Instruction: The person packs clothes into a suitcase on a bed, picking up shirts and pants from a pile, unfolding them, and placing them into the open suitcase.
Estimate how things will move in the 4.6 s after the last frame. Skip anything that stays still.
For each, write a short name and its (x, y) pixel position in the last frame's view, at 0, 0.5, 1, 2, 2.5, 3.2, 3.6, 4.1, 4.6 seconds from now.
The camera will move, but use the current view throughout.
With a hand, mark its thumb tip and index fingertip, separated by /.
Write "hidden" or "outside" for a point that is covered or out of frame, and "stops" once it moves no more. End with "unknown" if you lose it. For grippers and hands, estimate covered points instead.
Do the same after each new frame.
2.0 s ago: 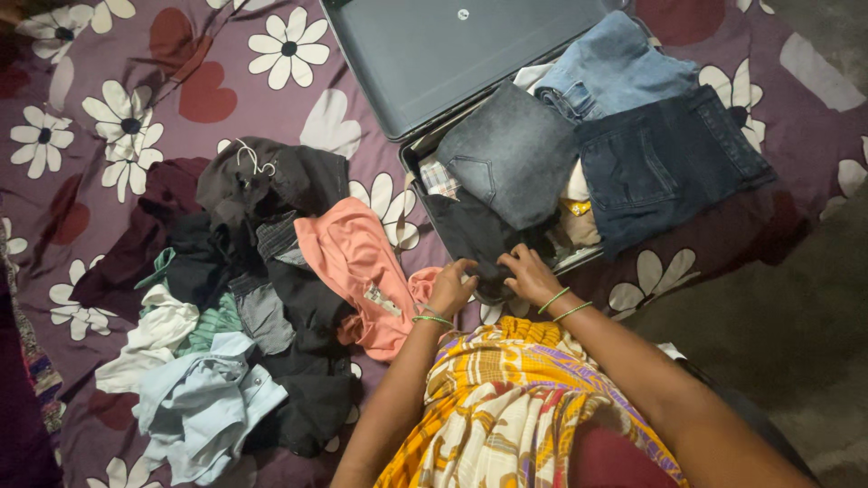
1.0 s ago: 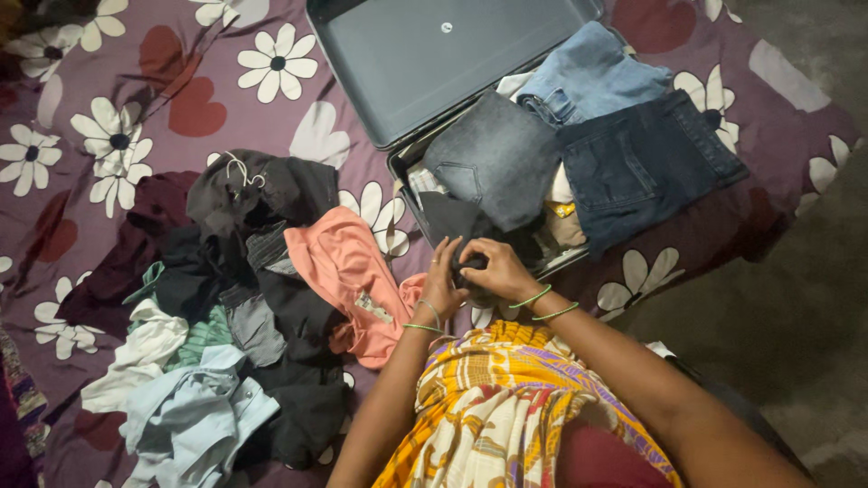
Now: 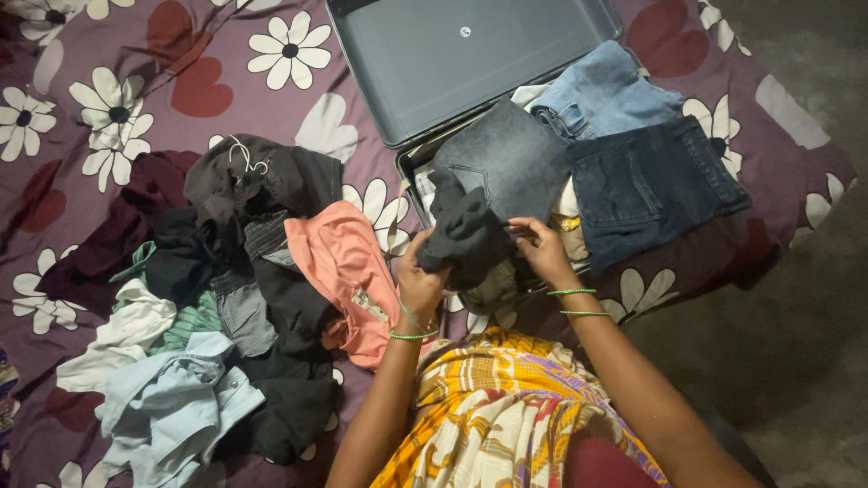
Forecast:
black button-up shirt: (465, 233) (464, 238) (468, 260) (510, 194) (524, 208) (514, 208) (511, 206) stops
left hand: (453, 260)/(444, 230) (433, 268)/(420, 224) (430, 276)/(428, 256) (402, 221)/(402, 204) (426, 226)/(423, 210) (455, 262)/(452, 246) (476, 276)/(462, 242) (456, 256)/(454, 236) (403, 216)/(405, 211)
right hand: (519, 242)/(513, 224) (511, 251)/(508, 237) (488, 268)/(482, 248) (659, 119)/(647, 134) (624, 133)/(628, 121) (505, 270)/(500, 238) (501, 263)/(500, 251) (496, 232)/(489, 226) (509, 264)/(505, 230)

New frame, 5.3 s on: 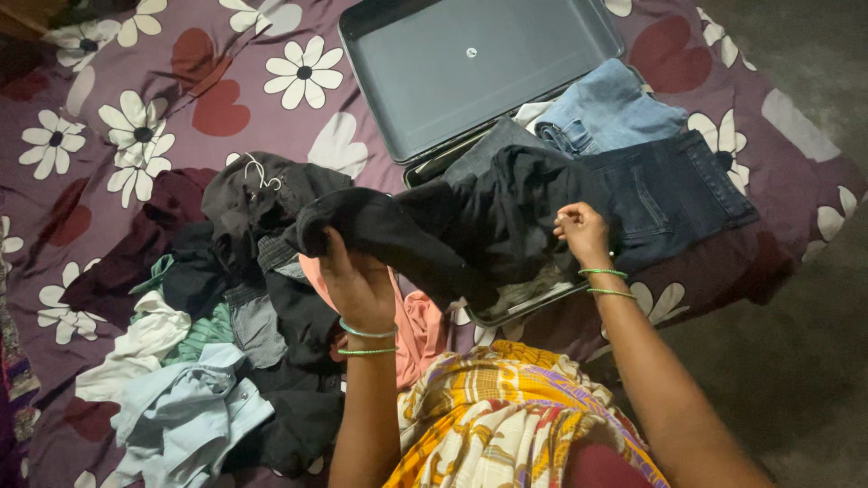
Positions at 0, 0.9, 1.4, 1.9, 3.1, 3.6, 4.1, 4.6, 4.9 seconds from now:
black button-up shirt: (481, 228) (504, 218) (538, 237) (534, 251) (514, 279) (593, 227) (597, 241) (597, 241) (589, 260)
left hand: (328, 232)/(340, 220) (303, 242)/(313, 222) (371, 254)/(348, 240) (467, 270)/(456, 250) (509, 321)/(543, 306) (543, 330)/(560, 307) (511, 277)/(523, 221) (554, 305)/(563, 264) (524, 279)/(542, 237)
right hand: (560, 215)/(558, 214) (657, 136)/(649, 122) (701, 168)/(690, 162) (580, 229)/(574, 219) (571, 249)/(555, 236) (635, 171)/(637, 136) (624, 220)/(622, 177) (623, 233)/(622, 185) (659, 193)/(648, 144)

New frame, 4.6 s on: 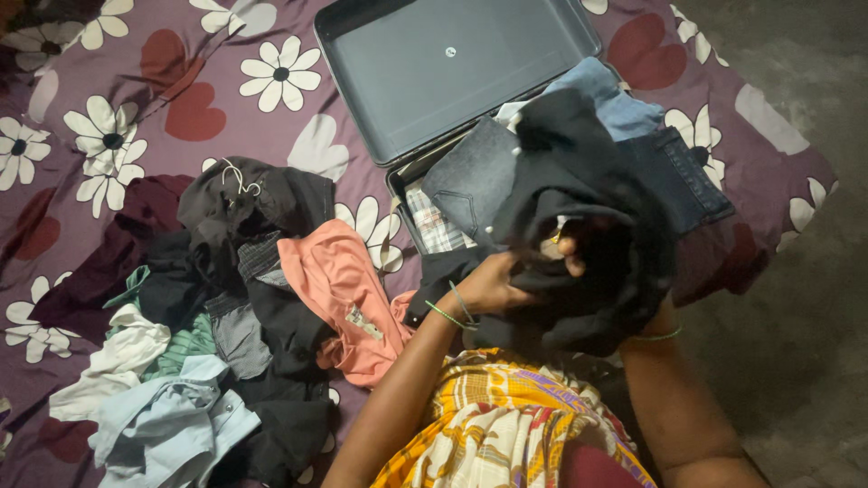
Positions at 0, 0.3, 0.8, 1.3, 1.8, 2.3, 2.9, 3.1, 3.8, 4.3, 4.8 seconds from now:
black button-up shirt: (576, 237) (570, 257) (530, 261) (520, 278) (545, 285) (523, 266) (511, 113) (512, 55) (500, 217) stops
left hand: (536, 302)/(545, 260) (506, 278)/(522, 235) (531, 298)/(547, 285) (470, 280)/(497, 231) (473, 309)/(494, 291) (426, 243)/(418, 226) (390, 72)/(378, 46) (383, 69)/(364, 19) (448, 292)/(454, 275) (486, 316)/(495, 292) (464, 297)/(444, 242)
right hand: (602, 230)/(599, 182) (636, 188)/(624, 139) (539, 304)/(517, 264) (581, 305)/(531, 294) (640, 271)/(583, 234) (632, 228)/(619, 196) (703, 44)/outside (723, 21)/outside (578, 274)/(546, 255) (525, 303)/(493, 280) (513, 301)/(476, 274)

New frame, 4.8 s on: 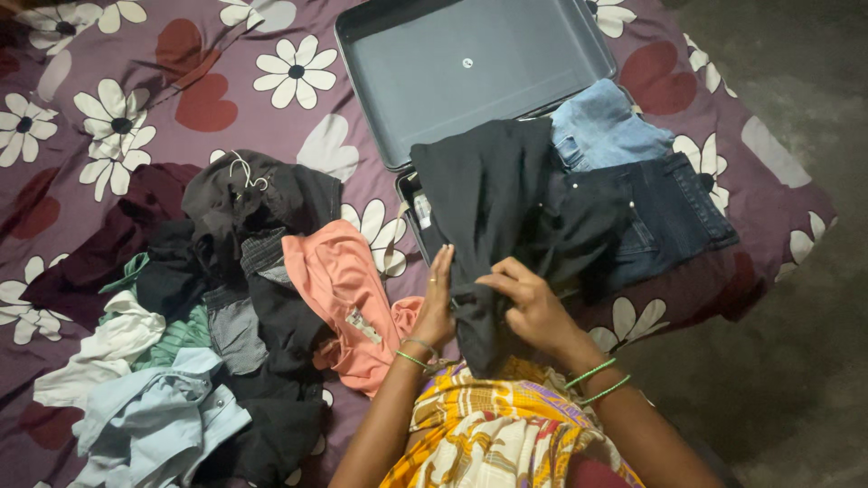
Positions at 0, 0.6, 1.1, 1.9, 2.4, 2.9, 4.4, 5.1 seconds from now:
black button-up shirt: (509, 230) (478, 230) (461, 242) (509, 268) (493, 269) (494, 274) (423, 264) (420, 273)
left hand: (465, 305)/(449, 249) (453, 290)/(444, 267) (466, 296)/(467, 279) (460, 313)/(465, 295) (388, 291)/(381, 286) (454, 312)/(429, 248) (427, 309)/(428, 292) (373, 304)/(369, 283)
right hand: (516, 310)/(482, 281) (493, 311)/(480, 283) (507, 302)/(484, 306) (572, 256)/(548, 251) (556, 248)/(534, 240) (544, 269)/(524, 264) (469, 280)/(468, 267) (473, 236)/(461, 229)

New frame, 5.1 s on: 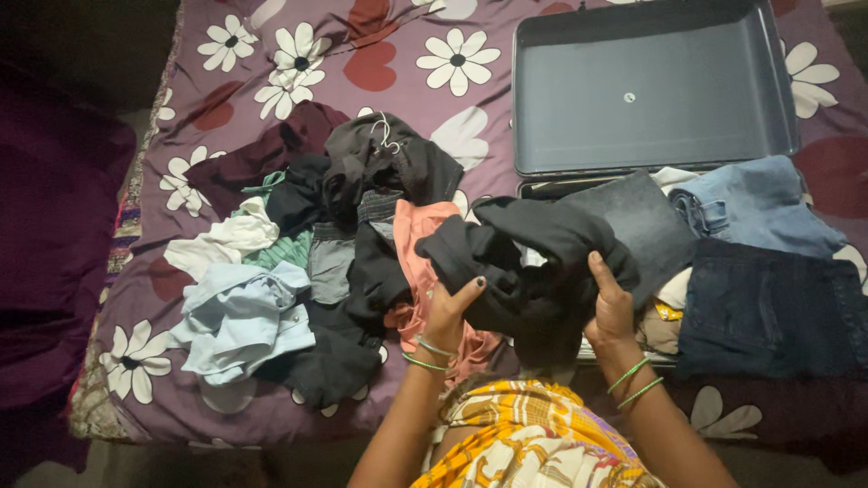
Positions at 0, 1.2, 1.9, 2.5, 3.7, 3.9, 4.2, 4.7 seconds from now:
black button-up shirt: (529, 271) (448, 241) (375, 247) (323, 246) (289, 176) (293, 175) (317, 204) (333, 235)
left hand: (480, 282)/(480, 262) (412, 272)/(401, 244) (350, 271)/(341, 253) (303, 259)/(293, 244) (270, 175)/(267, 172) (278, 177)/(279, 180) (302, 207)/(285, 218) (293, 257)/(277, 265)
right hand: (593, 256)/(581, 245) (498, 219)/(486, 219) (410, 224)/(405, 218) (349, 224)/(349, 213) (298, 152)/(306, 146) (296, 151)/(303, 143) (325, 199)/(345, 204) (382, 246)/(393, 240)

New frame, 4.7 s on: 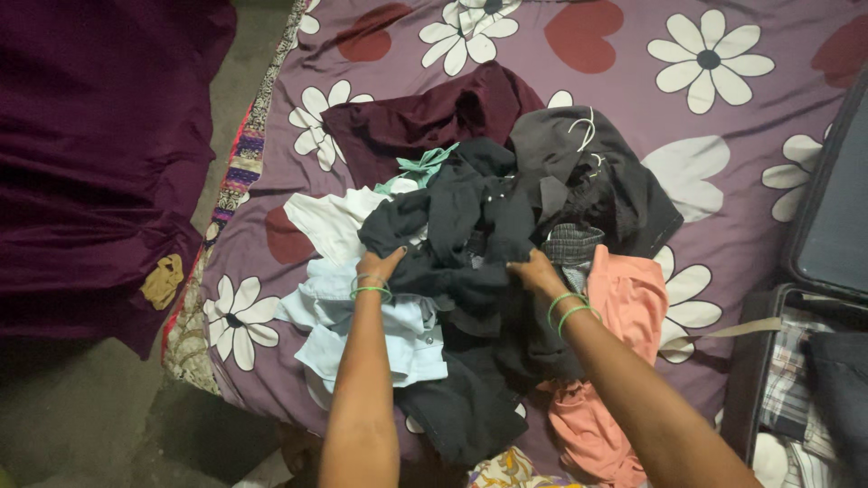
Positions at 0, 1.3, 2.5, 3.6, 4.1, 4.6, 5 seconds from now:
black button-up shirt: (454, 237) (443, 256) stops
folded grey jeans: (841, 396) (841, 396) (841, 396) (841, 396) (841, 396) (841, 396) (866, 381)
left hand: (404, 251)/(380, 249) (453, 335)/(442, 297) (615, 455)/(630, 411) outside/(787, 456) outside/(867, 485) outside/(845, 480) outside/(841, 473)
right hand: (507, 266)/(519, 258) (529, 329)/(526, 309) (665, 470)/(653, 426) outside/(813, 478) outside outside outside

